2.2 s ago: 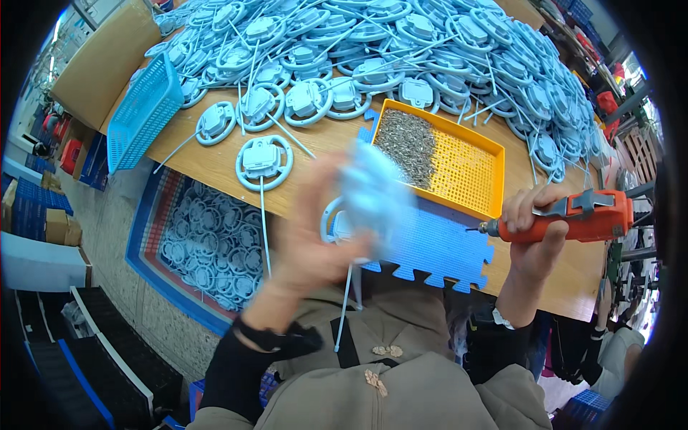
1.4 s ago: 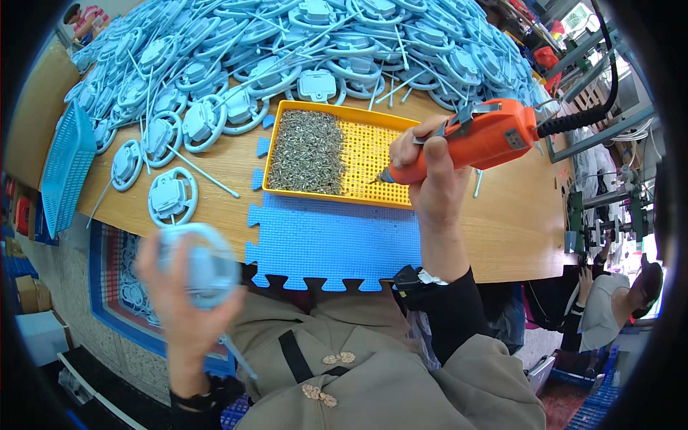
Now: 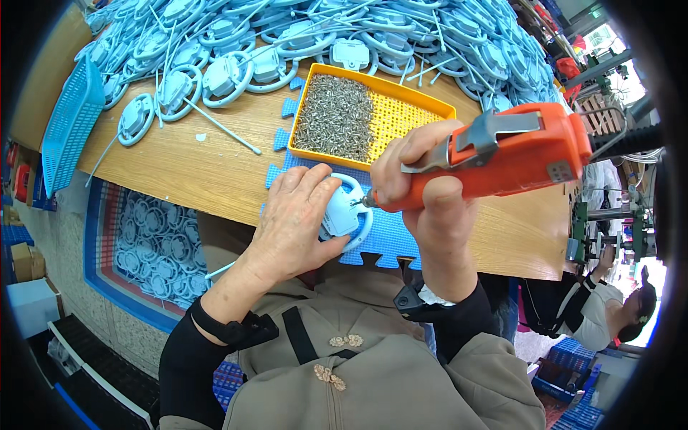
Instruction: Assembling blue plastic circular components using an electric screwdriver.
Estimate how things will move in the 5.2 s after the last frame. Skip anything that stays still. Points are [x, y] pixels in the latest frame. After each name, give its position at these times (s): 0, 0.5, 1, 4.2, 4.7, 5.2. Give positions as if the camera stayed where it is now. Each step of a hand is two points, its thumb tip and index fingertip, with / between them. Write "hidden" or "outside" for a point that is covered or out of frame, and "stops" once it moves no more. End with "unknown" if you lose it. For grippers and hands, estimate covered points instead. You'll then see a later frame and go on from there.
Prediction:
orange electric screwdriver: [489, 159] [462, 130] [541, 162] [442, 73] stops
blue plastic wheel with rod: [339, 212] [334, 209] [139, 261] hidden hidden hidden
left hand: [338, 234]/[340, 180] [338, 230]/[336, 181] [153, 267]/[130, 229] unknown
right hand: [444, 193]/[408, 144] [385, 173]/[381, 144] [514, 172]/[516, 142] unknown

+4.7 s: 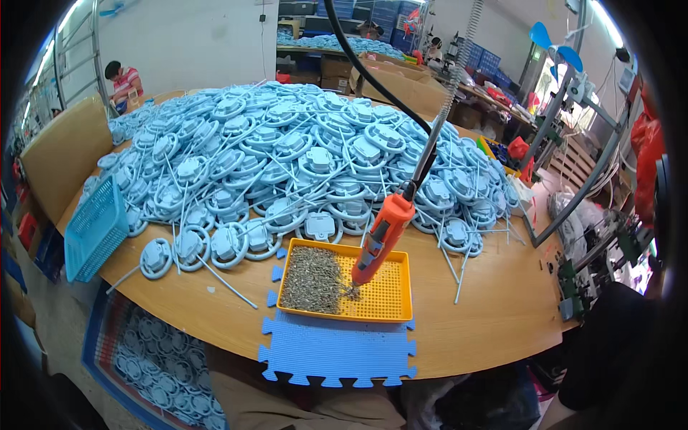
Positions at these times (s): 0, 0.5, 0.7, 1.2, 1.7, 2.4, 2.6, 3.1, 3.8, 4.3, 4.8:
orange electric screwdriver: [382, 239] [382, 239] [370, 233] [358, 217] [428, 266] [422, 279] [416, 283] [390, 293] [371, 287] [343, 273] [362, 271]

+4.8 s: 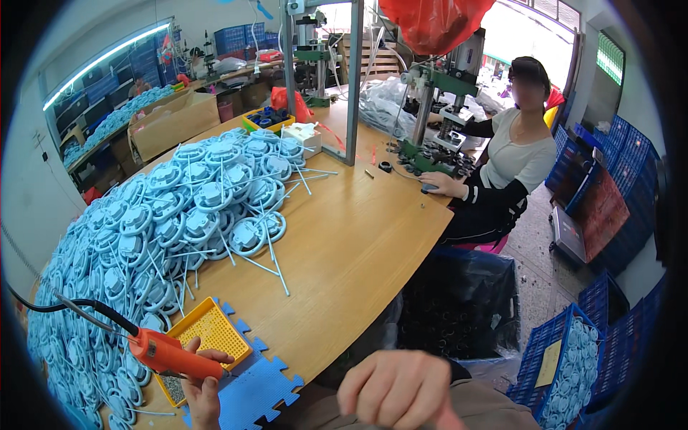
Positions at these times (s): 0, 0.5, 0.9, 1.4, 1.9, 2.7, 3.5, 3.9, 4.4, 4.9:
orange electric screwdriver: [172, 356] [174, 365] [187, 369] [213, 345] [174, 307] [184, 294] [172, 353] [182, 359] [173, 348] [185, 300]
blue plastic wheel with rod: [118, 390] [118, 390] [118, 390] [118, 390] [126, 387] [202, 400] [207, 408] [206, 408] [194, 427] hidden
left hand: [212, 378]/[194, 341] [218, 382]/[197, 345] [232, 389]/[205, 350] [181, 398]/[156, 379] [136, 393]/[118, 381] [243, 426]/[237, 403] [255, 424]/[217, 389] [255, 424]/[218, 389] [233, 427]/[199, 415] outside/[116, 419]
right hand: outside/[415, 423] [524, 371]/[459, 376] [482, 375]/[411, 372] [219, 386]/[197, 354] [170, 351]/[169, 325] [172, 315]/[178, 306] [171, 386]/[174, 365] [176, 400]/[181, 376] [174, 384]/[179, 365] [173, 322]/[178, 312]

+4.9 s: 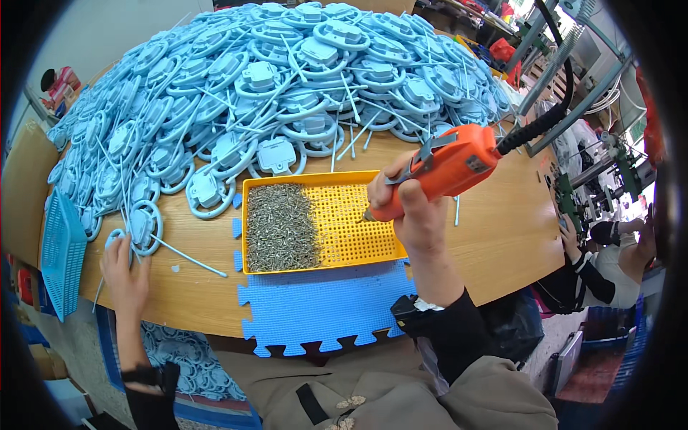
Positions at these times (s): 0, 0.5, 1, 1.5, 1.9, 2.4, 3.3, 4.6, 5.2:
orange electric screwdriver: [441, 170] [431, 165] [457, 239] [416, 255] [399, 247] [448, 176] [510, 180] [434, 180] [469, 182]
blue plastic wheel with rod: [144, 227] [157, 261] [333, 307] [335, 311] [333, 311] [160, 350] hidden hidden hidden
blue plastic wheel with rod: [116, 244] [116, 244] [116, 244] [116, 244] [116, 244] [116, 244] [183, 308] [340, 305] [340, 305]
left hand: [142, 264]/[126, 239] [152, 276]/[136, 252] [329, 321]/[331, 282] [332, 322]/[334, 287] [332, 321]/[333, 284] [153, 355]/[133, 318] [186, 327]/[166, 289] [319, 297]/[316, 263] [334, 305]/[327, 264]
right hand: [407, 183]/[392, 171] [392, 177]/[385, 171] [450, 280]/[403, 225] [360, 310]/[351, 261] [337, 307]/[340, 262] [419, 192]/[396, 179] [499, 190]/[467, 168] [391, 208]/[382, 184] [435, 212]/[405, 181]

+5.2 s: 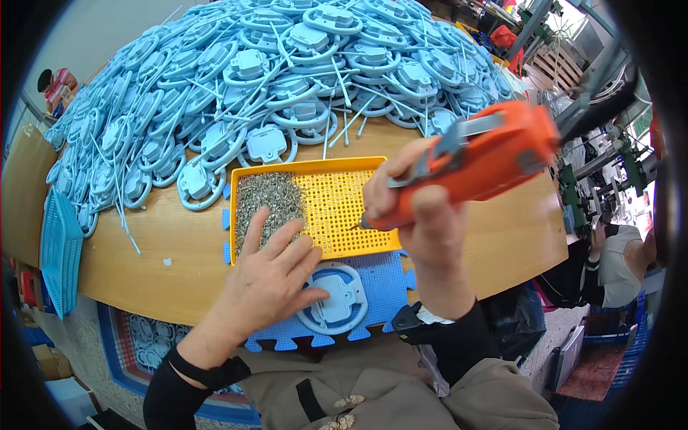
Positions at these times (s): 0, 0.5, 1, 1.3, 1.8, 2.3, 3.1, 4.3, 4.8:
orange electric screwdriver: [468, 163] [458, 270] [423, 268] [501, 251] [431, 155] [417, 149] [409, 237] [439, 222] [391, 201]
blue plastic wheel with rod: [332, 298] [337, 296] [332, 295] [252, 304] [186, 277] [186, 277] [186, 277] [184, 273] hidden
blue plastic wheel with rod: [200, 182] [200, 182] [200, 182] [200, 182] [194, 188] [197, 313] [304, 302] [225, 308] hidden
left hand: [325, 298]/[316, 255] [347, 316]/[327, 277] [346, 315]/[327, 276] [269, 327]/[246, 284] [196, 196]/[188, 167] [203, 335]/[183, 298] [321, 321]/[292, 286] [241, 322]/[221, 286] unknown
right hand: [427, 198]/[396, 164] [385, 330]/[372, 266] [331, 323]/[352, 281] [464, 294]/[419, 245] [395, 177]/[371, 160] [379, 168]/[367, 158] [361, 299]/[337, 237] [448, 254]/[391, 213] [376, 238]/[348, 196]

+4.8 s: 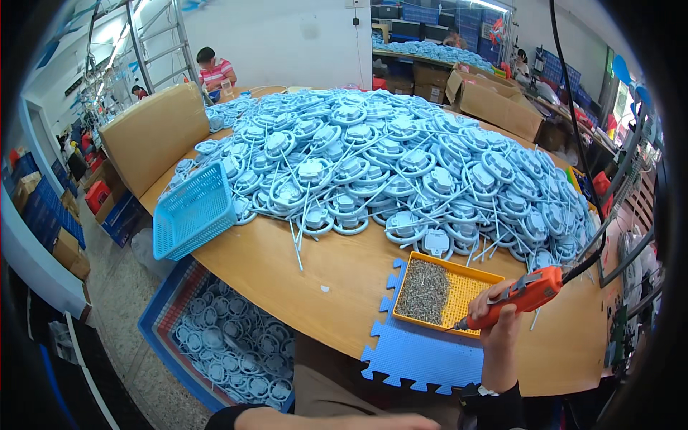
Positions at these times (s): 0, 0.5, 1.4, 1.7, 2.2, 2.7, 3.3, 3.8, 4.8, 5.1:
orange electric screwdriver: [518, 297] [542, 289] [528, 276] [525, 275] [536, 288] [511, 315] [504, 311] [530, 294] [524, 274] [523, 274]
blue plastic wheel with rod: [315, 219] [315, 219] [368, 298] [412, 376] [419, 357] [423, 354] [410, 361] hidden hidden hidden
blue plastic wheel with rod: hidden hidden [291, 214] [291, 214] [291, 214] [291, 214] [291, 214] [288, 213] [307, 250] [307, 250]
left hand: outside [328, 269]/[338, 239] [353, 315]/[371, 304] [408, 366]/[426, 358] [418, 380]/[420, 341] [420, 370]/[430, 337] [412, 374]/[415, 348] [304, 220]/[277, 194] [398, 385]/[439, 364] [398, 389]/[415, 348]
right hand: [511, 309]/[496, 291] [541, 300]/[526, 282] [513, 285]/[501, 271] [508, 281]/[497, 272] [543, 303]/[511, 279] [486, 337]/[474, 315] [496, 331]/[472, 315] [525, 308]/[509, 290] [507, 279]/[497, 272] [506, 276]/[500, 271]

